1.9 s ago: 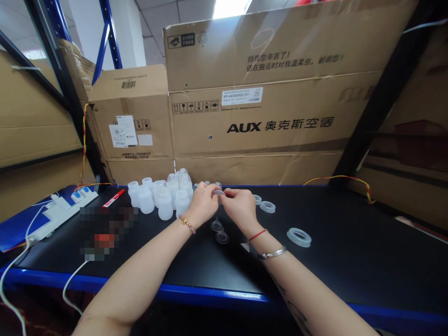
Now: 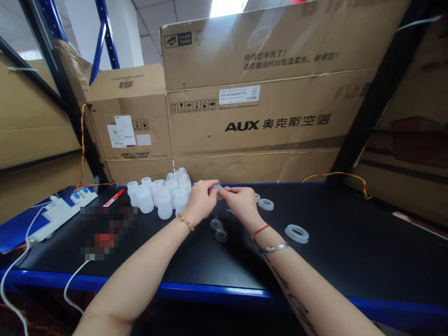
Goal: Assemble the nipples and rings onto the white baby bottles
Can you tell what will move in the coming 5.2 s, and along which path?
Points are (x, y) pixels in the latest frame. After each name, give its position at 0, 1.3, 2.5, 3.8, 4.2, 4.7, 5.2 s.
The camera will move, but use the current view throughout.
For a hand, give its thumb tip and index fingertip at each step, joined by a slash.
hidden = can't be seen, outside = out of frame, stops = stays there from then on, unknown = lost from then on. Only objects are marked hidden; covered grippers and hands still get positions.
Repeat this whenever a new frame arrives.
white baby bottle: (181, 201) (181, 201) (181, 201) (198, 201) (207, 210) (210, 209) (208, 213)
left hand: (215, 189)/(220, 184) (213, 189)/(218, 188) (218, 188)/(219, 188) (204, 199)/(199, 191) (216, 205)/(210, 188) (225, 200)/(222, 199) (225, 208)/(214, 184)

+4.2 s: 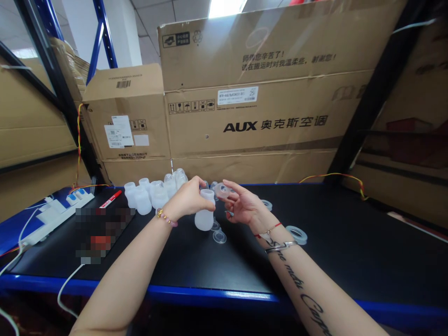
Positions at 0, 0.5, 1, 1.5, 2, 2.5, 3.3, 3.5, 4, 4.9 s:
clear nipple with screw ring: (222, 191) (216, 191) (216, 193) (216, 194) (216, 196) (217, 195) (223, 191) (224, 191) (222, 186) (231, 189)
white baby bottle: (205, 211) (208, 210) (206, 214) (205, 211) (208, 206) (206, 208) (215, 196) (217, 195) (211, 198) (211, 203)
left hand: (213, 207)/(208, 189) (223, 201)/(220, 200) (223, 209)/(212, 185) (226, 207)/(215, 203) (220, 211)/(211, 199) (217, 209)/(215, 189) (220, 203)/(214, 190) (217, 203)/(213, 181) (227, 197)/(223, 183) (223, 190)/(229, 201)
right hand: (222, 181)/(222, 192) (218, 183)/(223, 194) (215, 187)/(221, 195) (216, 186)/(222, 195) (215, 186)/(220, 195) (214, 186)/(221, 194) (221, 180)/(226, 189) (221, 180)/(226, 190) (221, 178)/(226, 189) (227, 177)/(230, 190)

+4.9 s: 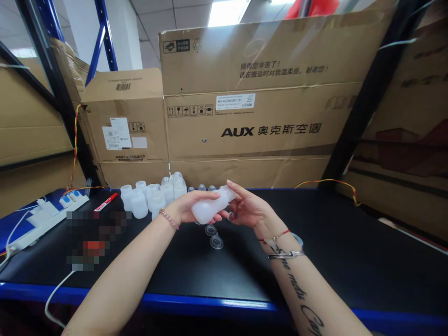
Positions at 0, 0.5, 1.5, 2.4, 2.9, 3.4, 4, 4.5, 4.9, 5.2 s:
clear nipple with screw ring: (228, 193) (228, 194) (229, 195) (228, 197) (228, 196) (223, 190) (224, 188) (220, 188) (219, 191) (220, 192)
white baby bottle: (209, 207) (209, 205) (209, 207) (212, 201) (218, 203) (212, 206) (208, 205) (213, 211) (211, 213) (212, 203)
left hand: (220, 195)/(227, 206) (224, 197)/(221, 201) (222, 196)/(222, 204) (223, 209)/(218, 195) (226, 211)/(226, 183) (225, 196)/(225, 191) (214, 187)/(224, 194) (224, 189)/(224, 184) (229, 200)/(220, 183) (221, 206)/(213, 179)
right hand: (225, 181)/(227, 194) (225, 182)/(229, 192) (227, 182)/(231, 192) (222, 186)/(230, 196) (223, 183)/(229, 196) (222, 182)/(224, 192) (225, 180)/(228, 194) (219, 183)/(221, 194) (219, 189)/(225, 199) (215, 188)/(223, 196)

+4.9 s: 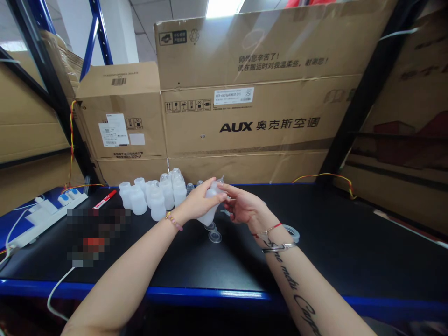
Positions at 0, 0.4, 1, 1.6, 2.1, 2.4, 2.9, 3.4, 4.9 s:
white baby bottle: (209, 208) (210, 198) (204, 204) (212, 196) (202, 209) (202, 209) (213, 195) (200, 209) (210, 197)
left hand: (227, 195)/(218, 178) (220, 200)/(211, 175) (218, 184)/(219, 192) (222, 201)/(214, 177) (222, 191)/(221, 197) (222, 189)/(220, 198) (223, 201)/(217, 177) (223, 198)/(219, 203) (225, 202)/(219, 187)
right hand: (217, 184)/(223, 194) (213, 184)/(221, 191) (216, 175)/(223, 192) (215, 181)/(226, 195) (214, 178)/(224, 196) (217, 180)/(228, 194) (221, 179)/(227, 194) (211, 184)/(220, 198) (214, 182)/(221, 194)

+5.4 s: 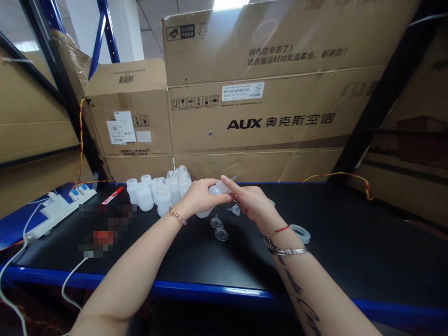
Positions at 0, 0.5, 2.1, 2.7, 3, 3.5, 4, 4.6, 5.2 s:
clear nipple with screw ring: (225, 187) (225, 190) (235, 188) (226, 164) (230, 172) (247, 168) (234, 175) (223, 181) (222, 181)
white baby bottle: (211, 199) (216, 195) (223, 195) (218, 184) (225, 191) (240, 190) (239, 195) (231, 199) (229, 199)
clear dome bottle cap: hidden hidden hidden hidden hidden (216, 192) (218, 193) (218, 168) (218, 175)
left hand: (233, 198)/(224, 191) (228, 199)/(218, 188) (235, 200)/(224, 202) (228, 184)/(221, 183) (234, 196)/(229, 188) (215, 188)/(219, 179) (222, 199)/(222, 191) (216, 163)/(215, 155) (226, 176)/(223, 167)
right hand: (220, 178)/(229, 196) (216, 182)/(231, 197) (231, 177)/(236, 186) (219, 177)/(224, 180) (218, 187)/(219, 187) (230, 183)/(233, 182) (229, 194)/(228, 189) (222, 198)/(224, 198) (221, 200)/(224, 199)

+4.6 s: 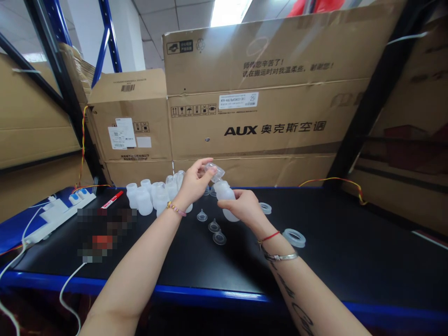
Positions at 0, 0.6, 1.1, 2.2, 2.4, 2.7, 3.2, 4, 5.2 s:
clear nipple with screw ring: (221, 186) (220, 186) (222, 186) (222, 185) (224, 187) (223, 187) (210, 178) hidden hidden
white baby bottle: (228, 203) (227, 203) (229, 204) (227, 204) (229, 206) (227, 206) (218, 197) (184, 208) (179, 208)
clear dome bottle cap: (216, 173) (216, 180) (218, 180) (219, 179) (221, 182) (221, 182) (208, 173) (186, 185) (182, 185)
left hand: (214, 168)/(213, 160) (223, 181)/(221, 172) (225, 184)/(225, 176) (229, 187)/(225, 171) (231, 191)/(227, 175) (230, 192)/(226, 175) (218, 177)/(212, 164) (190, 196)/(191, 183) (178, 194)/(184, 182)
right hand: (220, 202)/(222, 203) (219, 204)/(222, 203) (219, 204)/(221, 202) (214, 198)/(218, 199) (216, 200)/(220, 201) (215, 200)/(219, 200) (212, 196)/(219, 196) (238, 199)/(241, 197) (251, 197)/(250, 198)

